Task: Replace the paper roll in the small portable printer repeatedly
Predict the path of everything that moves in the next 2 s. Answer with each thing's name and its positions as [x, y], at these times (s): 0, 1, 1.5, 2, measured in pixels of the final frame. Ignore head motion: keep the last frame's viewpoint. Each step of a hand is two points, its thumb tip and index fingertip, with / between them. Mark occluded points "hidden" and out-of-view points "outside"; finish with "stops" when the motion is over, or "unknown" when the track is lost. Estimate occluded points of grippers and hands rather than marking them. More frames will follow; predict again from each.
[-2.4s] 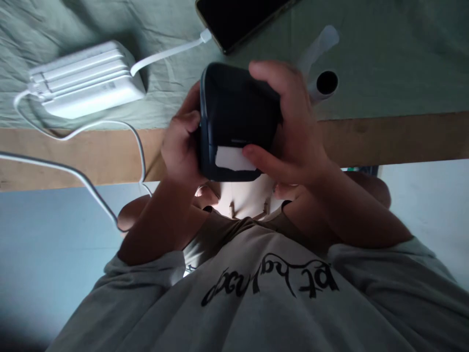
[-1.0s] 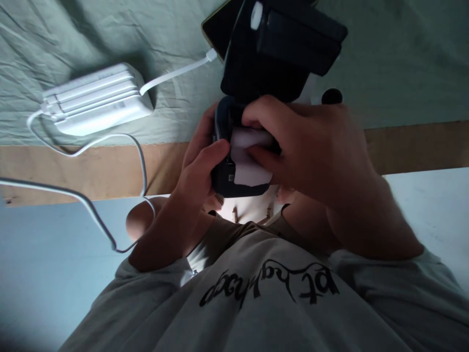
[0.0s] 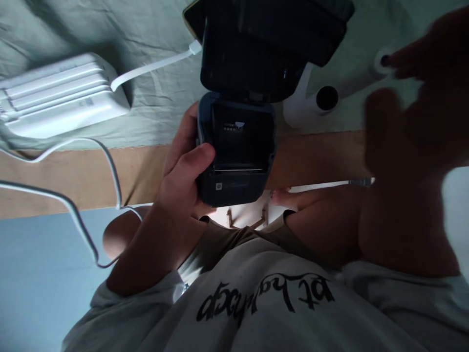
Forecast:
black portable printer: [236, 145] [235, 147] [235, 147] [228, 150]
white paper roll with wide dark core: [315, 105] [303, 111] [301, 114] [256, 144]
left hand: [212, 137]/[220, 109] [213, 140]/[219, 106] [214, 139]/[220, 110] [221, 152]/[214, 106]
right hand: [345, 106]/[377, 41] [295, 133]/[295, 82] [288, 136]/[289, 92] [254, 156]/[251, 129]

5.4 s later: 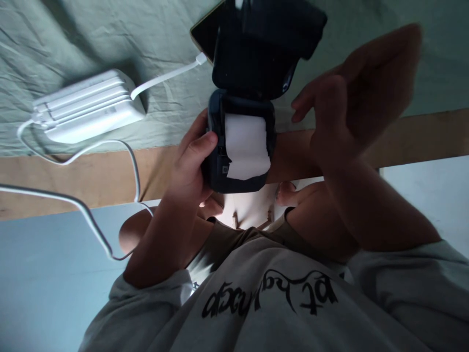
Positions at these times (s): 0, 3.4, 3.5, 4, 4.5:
white paper roll with narrow core: hidden [258, 124] [258, 124] [243, 144] hidden
white paper roll with wide dark core: [245, 134] hidden hidden [314, 99] [314, 99]
left hand: [212, 122]/[230, 124] [228, 143]/[229, 121] [228, 143]/[229, 120] [244, 162]/[221, 95] [244, 176]/[217, 93]
right hand: [321, 84]/[329, 98] [252, 141]/[253, 111] [252, 139]/[255, 115] [251, 180]/[256, 169] unknown

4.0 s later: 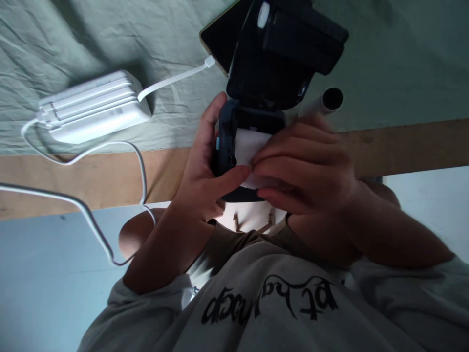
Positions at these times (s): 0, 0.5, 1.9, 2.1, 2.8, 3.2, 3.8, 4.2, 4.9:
black portable printer: [248, 145] [254, 146] [248, 143] [251, 140] [257, 150] [255, 151] [257, 149] stops
white paper roll with narrow core: [254, 149] hidden hidden [256, 147] [262, 148] [291, 128] [342, 93] [387, 62] [387, 62]
left hand: [253, 167]/[232, 99] [252, 181]/[227, 96] [205, 119]/[230, 132] [197, 117]/[230, 125] [237, 140]/[250, 127] [239, 138]/[244, 123] [239, 137]/[248, 123] [238, 135]/[248, 126] [240, 134]/[247, 120]

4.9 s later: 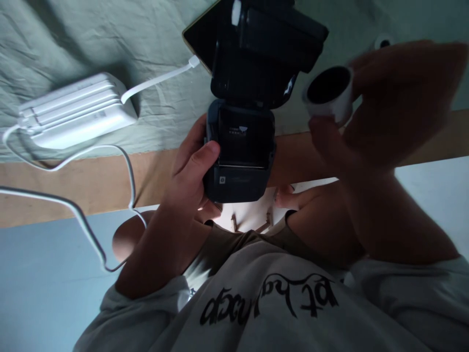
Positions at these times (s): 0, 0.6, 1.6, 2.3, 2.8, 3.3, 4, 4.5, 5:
white paper roll with wide dark core: [330, 95] [249, 132] [242, 170] hidden hidden [243, 142] [251, 151] [345, 71] [305, 92]
left hand: [221, 134]/[231, 120] [218, 145]/[227, 118] [244, 182]/[214, 99] [201, 132]/[214, 95] [190, 121]/[210, 138] [213, 135]/[226, 133] [226, 142]/[237, 136] [219, 136]/[230, 137] [221, 140]/[230, 131]
right hand: [308, 132]/[330, 93] [244, 145]/[251, 139] [314, 125]/[307, 64] [249, 165]/[251, 104] [248, 175]/[246, 105] [308, 104]/[315, 111] [254, 162]/[248, 125] [313, 91]/[329, 66] [369, 64]/[394, 8]

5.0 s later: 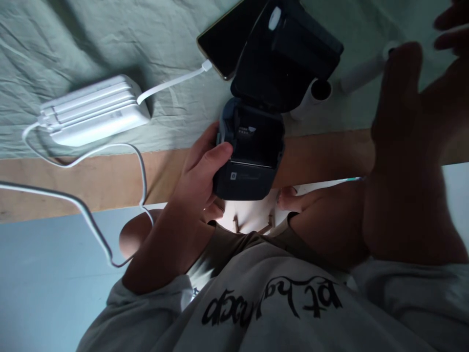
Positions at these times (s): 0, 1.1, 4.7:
white paper roll with narrow core: [368, 68] [271, 137] [254, 145]
left hand: [233, 140]/[241, 132] [245, 146]/[235, 108] [229, 137]/[236, 126]
right hand: [377, 71]/[402, 18] [267, 149]/[260, 130] [312, 118]/[315, 113]

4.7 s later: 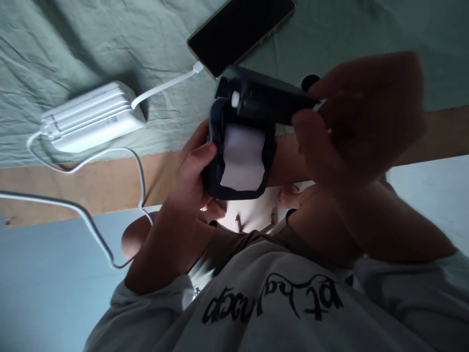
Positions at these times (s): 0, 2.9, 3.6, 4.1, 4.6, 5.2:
white paper roll with narrow core: [244, 145] [354, 71] stops
white paper roll with wide dark core: [310, 84] [310, 84] [310, 84] [310, 84] [310, 84] [303, 92]
left hand: [219, 138]/[228, 126] [219, 134]/[224, 113] stops

